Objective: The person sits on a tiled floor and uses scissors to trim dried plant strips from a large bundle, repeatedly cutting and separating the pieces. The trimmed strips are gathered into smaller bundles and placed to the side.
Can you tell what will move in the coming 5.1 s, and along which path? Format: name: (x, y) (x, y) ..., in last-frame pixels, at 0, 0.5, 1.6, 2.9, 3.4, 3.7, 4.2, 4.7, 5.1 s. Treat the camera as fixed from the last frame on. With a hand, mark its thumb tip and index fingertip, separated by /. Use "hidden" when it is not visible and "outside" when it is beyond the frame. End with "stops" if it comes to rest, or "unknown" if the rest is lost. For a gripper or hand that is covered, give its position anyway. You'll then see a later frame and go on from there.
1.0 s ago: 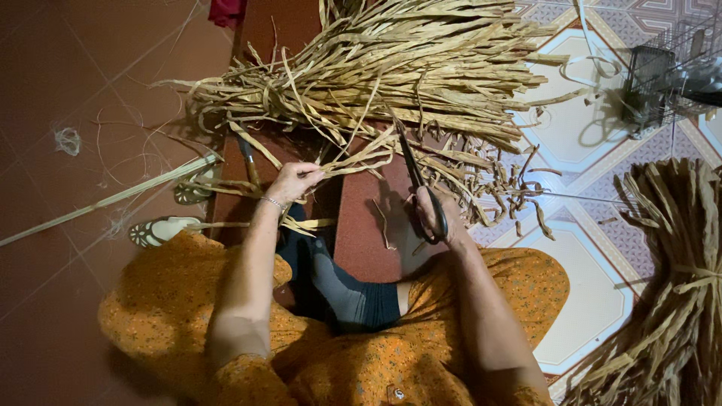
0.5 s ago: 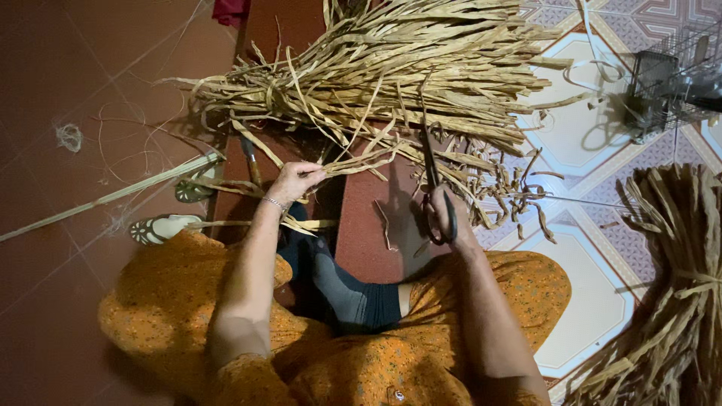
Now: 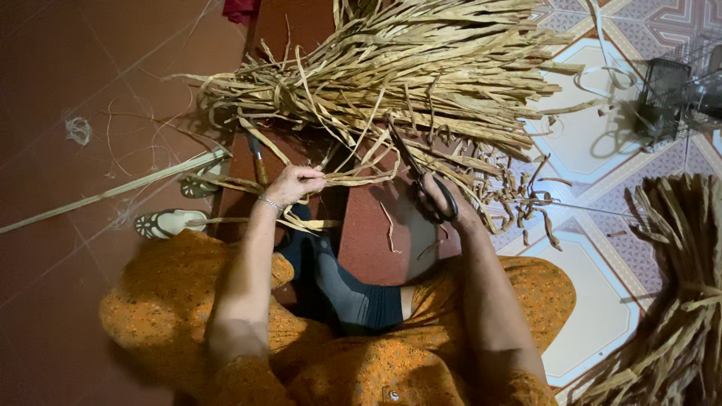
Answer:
black-handled scissors: (421, 177) (428, 168) (437, 164) (420, 169) stops
handful of long dried strips: (316, 180) (313, 180) (325, 141) (574, 266) (653, 347) (629, 342) (674, 332) stops
tied bundle of trimmed dried strips: (686, 307) (686, 307) (686, 307) (686, 307) (686, 307) (686, 307) (686, 307) outside outside
pile of short strip offcuts: (511, 198) (511, 198) (511, 198) (511, 198) (511, 198) (517, 191) (515, 197) (522, 182) (517, 185)
left hand: (323, 184)/(323, 179) (322, 184)/(323, 179) (334, 139)/(335, 147) (452, 181)/(455, 181) (598, 215)/(650, 226) (547, 249)/(571, 234) (524, 209)/(543, 210) (512, 220)/(519, 211) (513, 200)/(535, 189)
right hand: (426, 175)/(424, 196) (426, 173)/(421, 175) (427, 176)/(447, 163) (693, 373)/(685, 370) outside outside outside (692, 341)/(715, 340) (651, 323)/(668, 324)

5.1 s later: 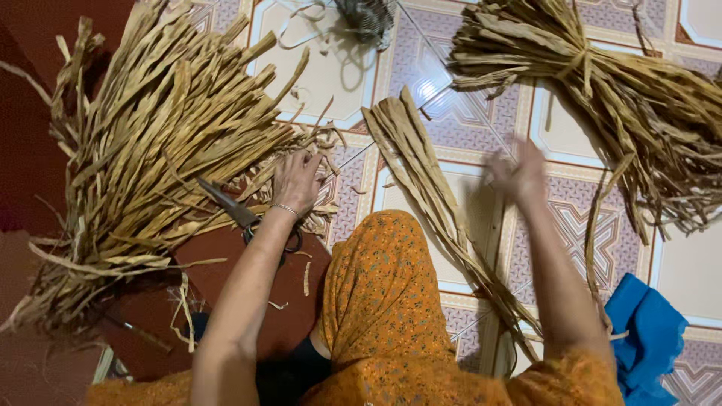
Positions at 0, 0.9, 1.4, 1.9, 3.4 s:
black-handled scissors: (248, 221) (254, 218) (259, 205) (313, 116) (282, 192)
pile of short strip offcuts: (302, 169) (260, 180) stops
left hand: (315, 179)/(320, 155) (224, 236)/(214, 241) (242, 228)/(235, 235) (214, 213)/(209, 204) (200, 207)/(208, 205)
right hand: (498, 163)/(513, 147) (349, 191)/(348, 170) (244, 247)/(241, 225) (290, 158)/(302, 132) (245, 224)/(255, 232)

